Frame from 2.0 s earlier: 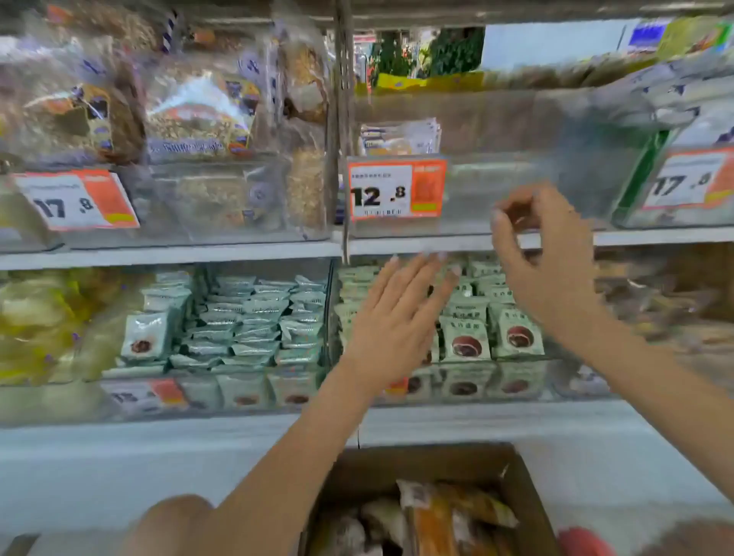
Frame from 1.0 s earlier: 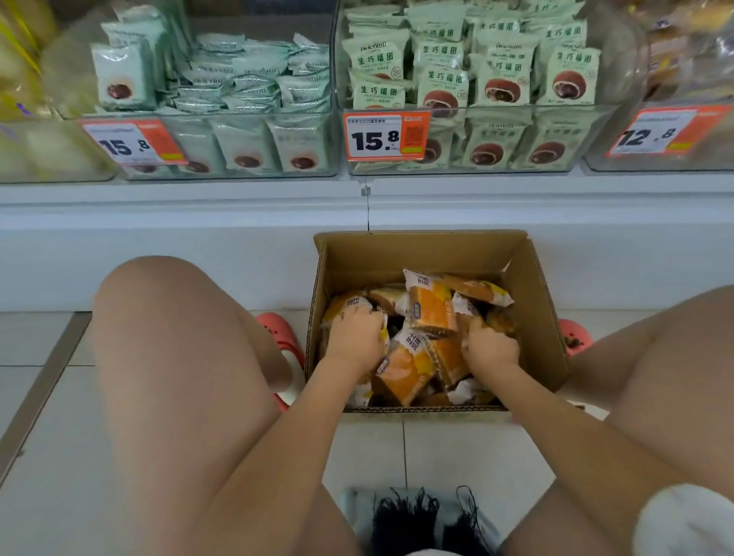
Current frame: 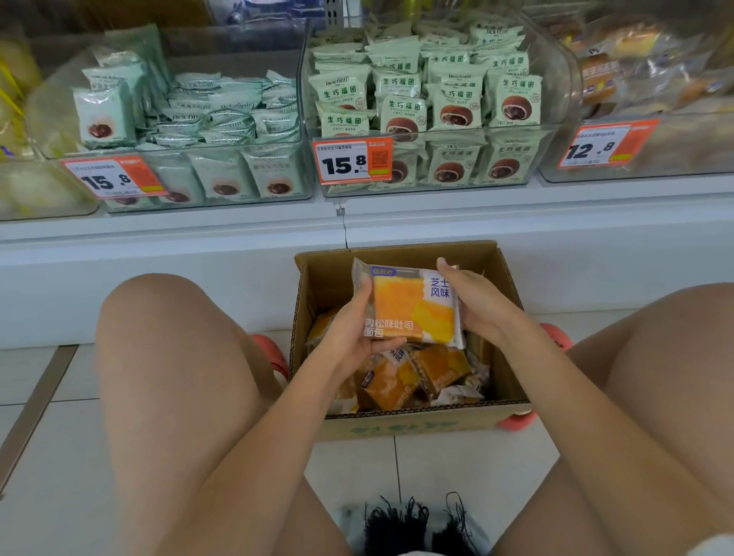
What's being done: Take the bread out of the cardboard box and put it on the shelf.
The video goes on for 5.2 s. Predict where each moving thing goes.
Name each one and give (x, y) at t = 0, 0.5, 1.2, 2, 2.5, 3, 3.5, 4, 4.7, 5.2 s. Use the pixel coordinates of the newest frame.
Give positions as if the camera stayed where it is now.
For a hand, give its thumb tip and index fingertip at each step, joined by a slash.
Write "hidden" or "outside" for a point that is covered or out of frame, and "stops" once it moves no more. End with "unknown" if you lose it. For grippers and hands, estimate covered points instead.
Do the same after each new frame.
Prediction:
orange toast bread packet: (409, 305) (406, 191) outside outside hidden hidden hidden hidden hidden hidden
orange toast bread packet: (330, 372) (330, 372) (330, 372) (330, 372) (330, 372) (328, 374) (342, 332) (350, 309) (365, 320) (429, 15)
left hand: (371, 276)/(395, 290) (330, 157)/(369, 181) outside outside (339, 270)/(354, 254) (299, 332)/(310, 328) (324, 310)/(324, 307) (359, 316)/(364, 307) (370, 329)/(374, 308) (286, 26)/(312, 65)
right hand: (434, 261)/(423, 286) (452, 150)/(443, 148) outside outside (425, 274)/(414, 265) (328, 345)/(346, 353) (369, 309)/(360, 317) (413, 308)/(421, 295) (425, 301)/(420, 305) (471, 25)/(467, 8)

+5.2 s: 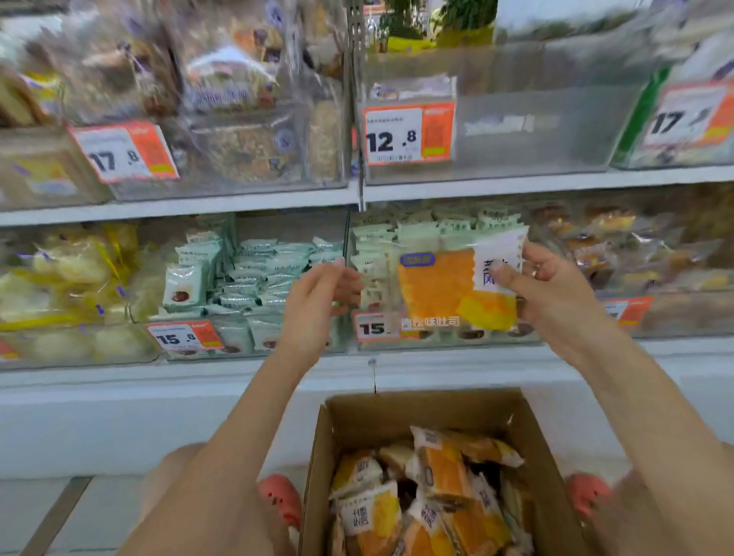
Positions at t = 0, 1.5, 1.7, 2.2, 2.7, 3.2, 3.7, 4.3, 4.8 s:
orange toast bread packet: (456, 282) (415, 117) (415, 117) hidden hidden hidden hidden hidden hidden
orange toast bread packet: (427, 533) (427, 533) (427, 533) (427, 533) (427, 533) (424, 501) (424, 468) (418, 468) (418, 453)
left hand: (345, 258)/(361, 278) (432, 154)/(430, 112) (436, 284)/(447, 245) (409, 541)/(400, 528) (416, 546)/(396, 534) (410, 489)/(397, 482) (381, 465)/(397, 479) (378, 451)/(378, 467) (372, 437)/(368, 438)
right hand: (484, 267)/(480, 250) (509, 88)/(518, 73) (495, 277)/(496, 266) (446, 552)/(452, 504) (442, 500)/(451, 488) (445, 455)/(446, 446) (457, 442)/(452, 442) (458, 447)/(441, 454) (459, 430)/(439, 435)

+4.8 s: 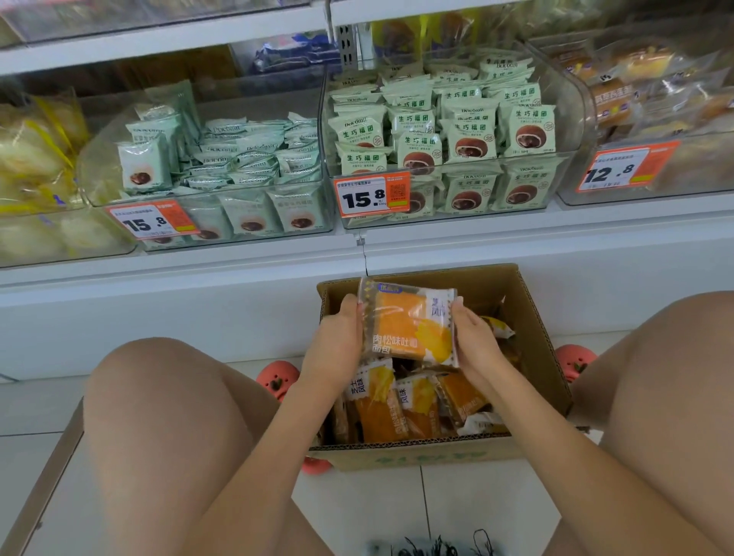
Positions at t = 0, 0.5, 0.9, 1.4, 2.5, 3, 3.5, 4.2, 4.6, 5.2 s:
orange toast bread packet: (409, 324) outside outside outside hidden hidden hidden hidden hidden hidden
orange toast bread packet: (481, 424) (481, 424) (481, 424) (481, 424) (481, 424) (472, 406) (423, 352) (412, 337) (396, 285) outside
left hand: (362, 308)/(358, 311) outside outside outside (366, 399)/(370, 394) (403, 392)/(408, 384) (383, 335)/(395, 344) (368, 327)/(373, 348) (375, 267)/(366, 291) outside
right hand: (451, 300)/(431, 307) outside outside outside (443, 410)/(460, 404) (456, 383)/(454, 384) (457, 316)/(450, 319) (457, 332)/(449, 344) (443, 271)/(453, 245) outside

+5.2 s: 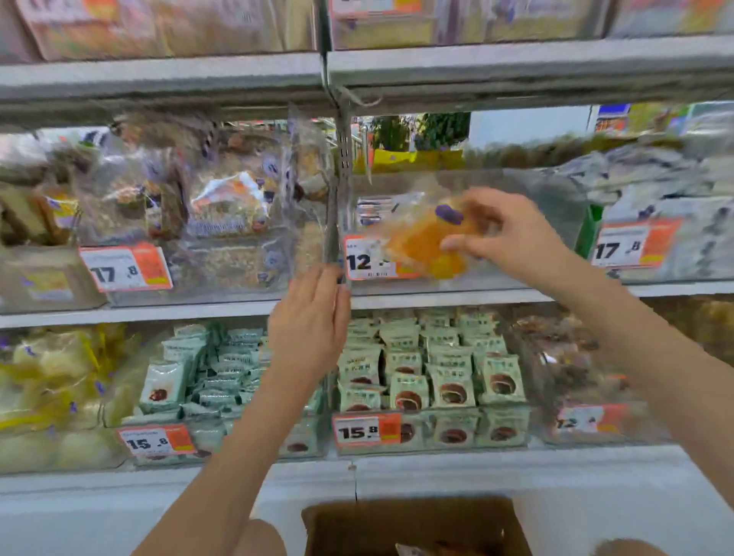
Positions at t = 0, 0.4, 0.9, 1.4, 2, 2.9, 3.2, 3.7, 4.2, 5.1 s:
orange toast bread packet: (428, 235) (405, 181) (389, 225) (396, 238) hidden hidden hidden hidden hidden hidden
orange toast bread packet: outside outside outside outside outside outside outside outside (377, 554) (407, 199)
left hand: (343, 279)/(336, 274) (379, 245)/(350, 232) (379, 248)/(351, 231) (365, 267)/(353, 231) outside outside outside outside (365, 537)/(364, 522) (356, 232)/(354, 233)
right hand: (437, 248)/(449, 222) (393, 175)/(392, 144) (389, 236)/(387, 218) (429, 200)/(433, 196) outside outside outside outside (386, 544)/(381, 462) (396, 208)/(402, 189)

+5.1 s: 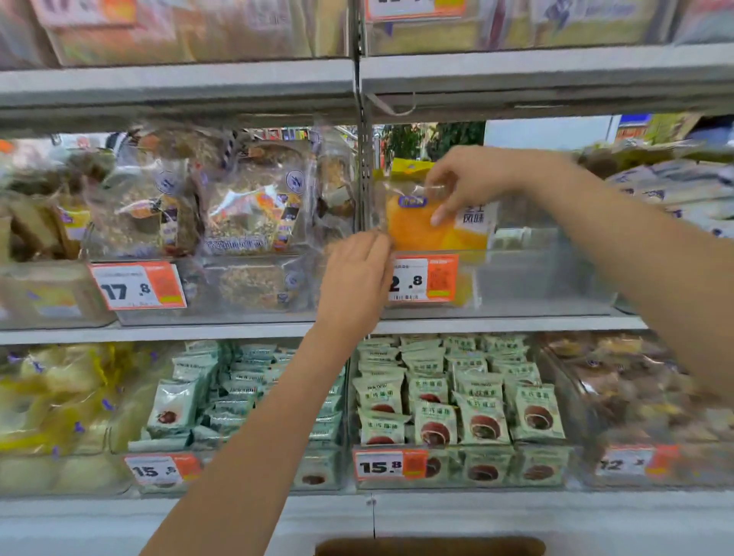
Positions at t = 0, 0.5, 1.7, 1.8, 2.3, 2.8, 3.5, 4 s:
orange toast bread packet: (439, 216) (444, 276) stops
orange toast bread packet: outside outside outside outside outside outside outside (520, 217)
left hand: (386, 252)/(382, 253) (438, 248)/(428, 230) outside outside outside outside outside (387, 272)/(389, 263)
right hand: (429, 226)/(435, 205) (470, 172)/(473, 191) outside outside outside outside outside/(419, 534) (515, 243)/(539, 201)

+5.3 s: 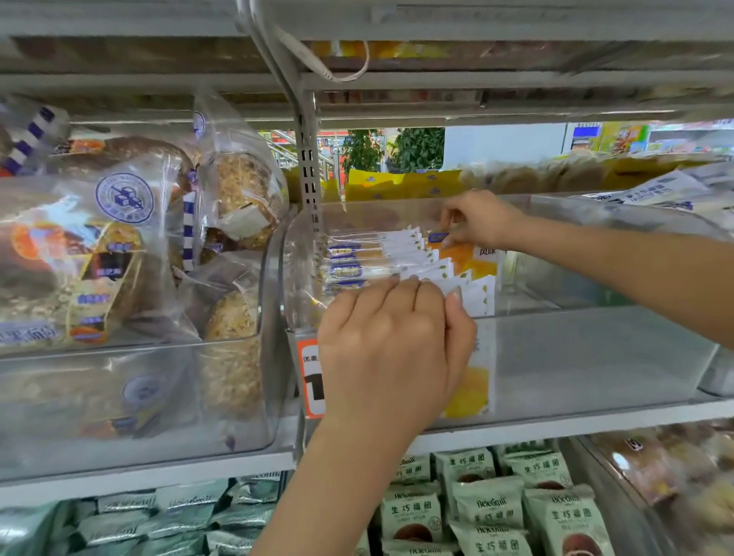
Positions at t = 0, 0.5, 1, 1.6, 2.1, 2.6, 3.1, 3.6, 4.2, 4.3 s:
orange toast bread packet: (461, 252) (480, 264) (480, 264) hidden hidden hidden hidden hidden hidden hidden
left hand: (439, 284)/(419, 304) (450, 289)/(423, 302) outside outside outside outside outside outside outside outside
right hand: (443, 248)/(447, 229) (534, 190)/(492, 193) outside outside outside outside outside outside outside outside

